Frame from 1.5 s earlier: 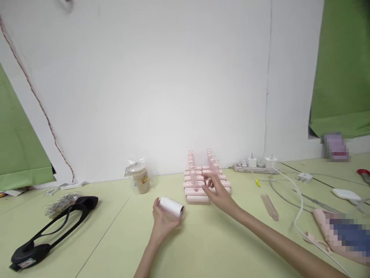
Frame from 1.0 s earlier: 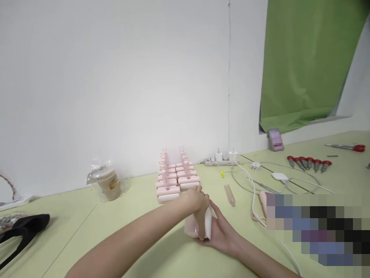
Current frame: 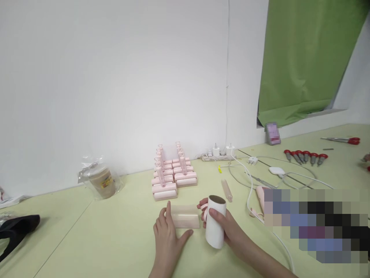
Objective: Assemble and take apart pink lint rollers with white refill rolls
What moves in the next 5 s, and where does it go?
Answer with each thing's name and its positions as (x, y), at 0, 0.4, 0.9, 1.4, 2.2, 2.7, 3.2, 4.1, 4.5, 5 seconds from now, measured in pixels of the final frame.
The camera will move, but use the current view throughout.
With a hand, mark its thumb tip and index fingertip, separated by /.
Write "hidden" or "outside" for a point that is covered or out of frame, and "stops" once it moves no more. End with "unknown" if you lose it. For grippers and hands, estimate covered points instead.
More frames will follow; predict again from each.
white refill roll: (216, 222) (206, 244) (200, 241) (198, 252) (200, 203) (194, 202) (188, 202) (180, 202) (185, 209) (191, 221)
translucent pink roller cover: (185, 217) (170, 218) stops
round pink end cap: (205, 214) (204, 213) (201, 213) (199, 221) hidden hidden hidden hidden hidden hidden
round pink end cap: hidden hidden hidden hidden (219, 201) (204, 206) (192, 210) (185, 216) (192, 228) hidden
pink roller frame: (261, 199) (261, 199) (261, 199) (261, 199) (261, 199) (261, 199) (249, 200) (220, 201) (195, 206) (203, 222)
left hand: (186, 228)/(169, 206) (204, 228)/(204, 212) (201, 236)/(198, 216) (199, 224)/(194, 213) (190, 190)/(197, 191) unknown
right hand: (207, 209)/(202, 205) (197, 230)/(191, 225) (208, 213)/(198, 207) (203, 222)/(193, 219) (215, 202)/(208, 189) (204, 221)/(197, 198) (225, 181)/(220, 173) (209, 188)/(209, 189) (190, 192)/(192, 198) (197, 203)/(196, 200)

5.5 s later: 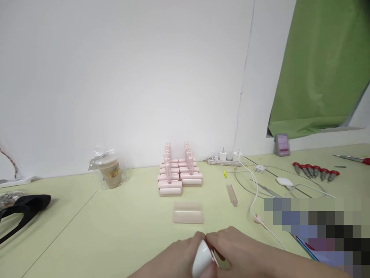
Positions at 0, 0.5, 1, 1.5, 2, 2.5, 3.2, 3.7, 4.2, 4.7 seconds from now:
white refill roll: (202, 259) (198, 266) (193, 246) (195, 202) (194, 220) (200, 232) (200, 233) (200, 233) (199, 237) (203, 244)
translucent pink roller cover: (188, 212) (188, 212) (188, 212) (187, 215) (197, 230) (200, 237) (201, 238) (201, 238) (200, 242) (204, 249)
pink roller frame: (213, 256) (211, 263) (203, 244) (198, 190) (191, 211) (199, 221) (200, 223) (198, 223) (192, 228) (196, 238)
translucent pink handle: (232, 195) (232, 195) (232, 195) (232, 195) (232, 195) (218, 194) (196, 193) (201, 206) (195, 208) (202, 212)
left hand: (212, 272)/(212, 255) outside/(201, 261) (202, 265)/(197, 224) (186, 228)/(173, 194) (187, 235)/(184, 212) (187, 240)/(184, 211) (189, 243)/(187, 217) (190, 242)/(187, 216) (195, 248)/(186, 229) (202, 259)/(188, 242)
right hand: (219, 269)/(216, 261) (218, 275)/outside (212, 265)/(206, 249) (202, 200)/(196, 189) (197, 213)/(188, 206) (219, 184)/(219, 180) (198, 194)/(193, 188) (198, 214)/(199, 203) (194, 216)/(199, 211) (196, 214)/(204, 212)

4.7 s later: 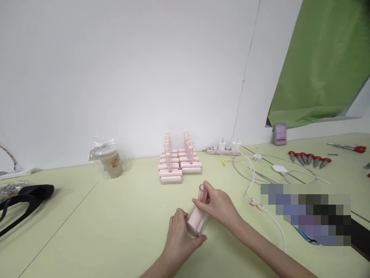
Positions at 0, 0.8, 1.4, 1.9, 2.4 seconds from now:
white refill roll: (202, 224) (198, 233) stops
translucent pink roller cover: (203, 229) (198, 238) (196, 236) (197, 236) hidden
pink roller frame: (195, 219) (203, 222) stops
translucent pink handle: (202, 196) (197, 201) (195, 203) (196, 207) (198, 215)
pink heart-loop handle cap: (256, 204) (253, 203) (200, 195) (196, 191) (196, 190)
left hand: (201, 236)/(189, 223) (209, 204)/(206, 194) (213, 203)/(207, 206) (210, 208)/(204, 209) (205, 212)/(200, 207)
right hand: (196, 198)/(204, 196) (253, 200)/(259, 202) (203, 199)/(189, 191) (192, 189)/(197, 196) (187, 197)/(187, 196)

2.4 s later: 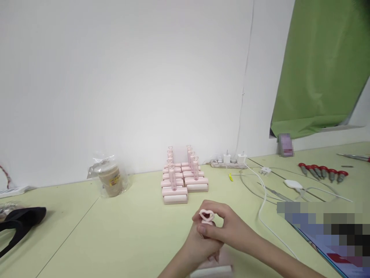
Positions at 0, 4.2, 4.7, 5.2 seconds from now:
white refill roll: (212, 272) (203, 196) stops
pink roller frame: (219, 261) (202, 189) stops
translucent pink handle: (213, 251) (201, 178) stops
pink heart-loop handle cap: (207, 217) (201, 165) stops
white refill roll: (175, 198) (175, 198) (177, 199) (181, 210)
translucent pink roller cover: (175, 202) (175, 202) (177, 202) (181, 213)
pink roller frame: (175, 192) (175, 192) (176, 192) (180, 202)
translucent pink handle: (173, 181) (173, 181) (173, 181) (179, 190)
pink heart-loop handle cap: hidden (172, 166) (172, 166) (177, 175)
left hand: (220, 245)/(213, 238) (153, 193)/(151, 191) (170, 198)/(163, 188) (177, 212)/(170, 199)

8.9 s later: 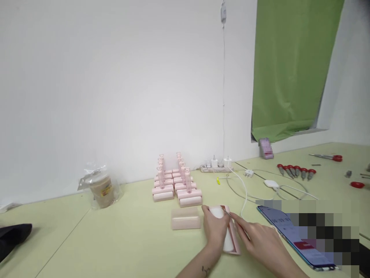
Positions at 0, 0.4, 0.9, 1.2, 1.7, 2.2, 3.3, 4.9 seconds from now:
white refill roll: (223, 229) (196, 242) (171, 229) (171, 230) (182, 193) (154, 196) (175, 221) (131, 213)
translucent pink roller cover: (186, 219) (186, 219) (186, 219) (186, 219) (186, 219) (186, 219) (177, 231) (133, 222)
pink roller frame: (233, 231) (230, 245) (230, 245) (230, 245) (230, 245) (230, 245) (230, 239) hidden
translucent pink handle: hidden hidden (246, 235) (246, 235) (246, 235) (246, 235) (243, 234) (227, 229)
round pink end cap: hidden hidden hidden hidden (168, 243) (162, 254) hidden hidden
thin metal prying tool: (232, 217) (233, 217) (204, 221) (204, 220) (208, 169) (163, 260) (243, 238) (258, 242)
left hand: (225, 214)/(214, 209) (206, 219)/(199, 218) (177, 206)/(178, 211) (181, 204)/(179, 215) (188, 195)/(180, 185) (161, 191)/(152, 186) (174, 230)/(181, 211) unknown
right hand: (240, 224)/(228, 215) (238, 221)/(229, 218) (204, 222)/(195, 215) (205, 222)/(195, 215) (196, 177)/(195, 175) (170, 260)/(167, 251) (247, 236)/(242, 238) (236, 246)/(227, 231)

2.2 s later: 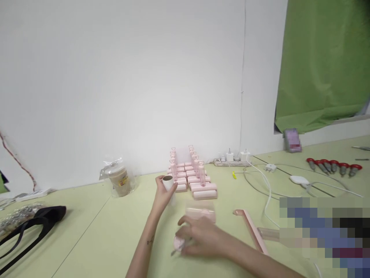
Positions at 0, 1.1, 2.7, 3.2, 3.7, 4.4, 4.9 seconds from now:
white refill roll: (169, 188) (190, 212) (148, 202) stops
translucent pink roller cover: (201, 215) (192, 222) (150, 210) stops
pink roller frame: (253, 230) (253, 235) hidden (207, 216) (236, 197) stops
translucent pink handle: (269, 234) (269, 232) (253, 227) (220, 247) (258, 228) (199, 245) (208, 231)
pink heart-loop handle cap: hidden hidden hidden (226, 221) (262, 207) (203, 224) hidden
thin metal prying tool: (180, 248) (264, 234) (285, 241) (254, 229) (294, 231) (213, 221) (237, 190)
left hand: (176, 183)/(166, 177) (189, 220)/(196, 203) unknown
right hand: (186, 249)/(183, 240) (270, 233)/(263, 235) (259, 243)/(247, 227) (233, 258)/(213, 246) (269, 250)/(243, 235) (221, 216)/(223, 229) unknown

